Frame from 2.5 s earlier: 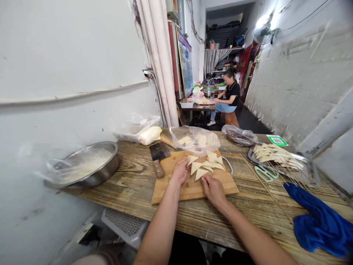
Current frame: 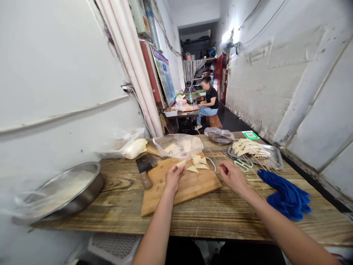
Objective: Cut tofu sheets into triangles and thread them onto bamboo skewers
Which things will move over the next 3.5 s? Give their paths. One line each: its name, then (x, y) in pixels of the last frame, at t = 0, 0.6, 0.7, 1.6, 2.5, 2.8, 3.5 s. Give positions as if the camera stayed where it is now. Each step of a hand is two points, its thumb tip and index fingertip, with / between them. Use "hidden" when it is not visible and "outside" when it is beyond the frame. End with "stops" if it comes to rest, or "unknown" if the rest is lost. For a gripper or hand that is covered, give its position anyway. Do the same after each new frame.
bamboo skewer: (237, 175) (205, 179) (210, 195) (197, 186) (194, 186) stops
left hand: (184, 167)/(183, 165) (175, 167)/(176, 166) (175, 167)/(176, 166) (175, 167)/(177, 166) (176, 167)/(178, 167) (178, 167)/(179, 168) (180, 168)/(182, 167)
right hand: (221, 169)/(219, 169) (197, 171)/(190, 171) (197, 174)/(190, 168) (189, 182)/(183, 179) (189, 182)/(184, 180) (189, 182)/(183, 180) (188, 180)/(186, 182)

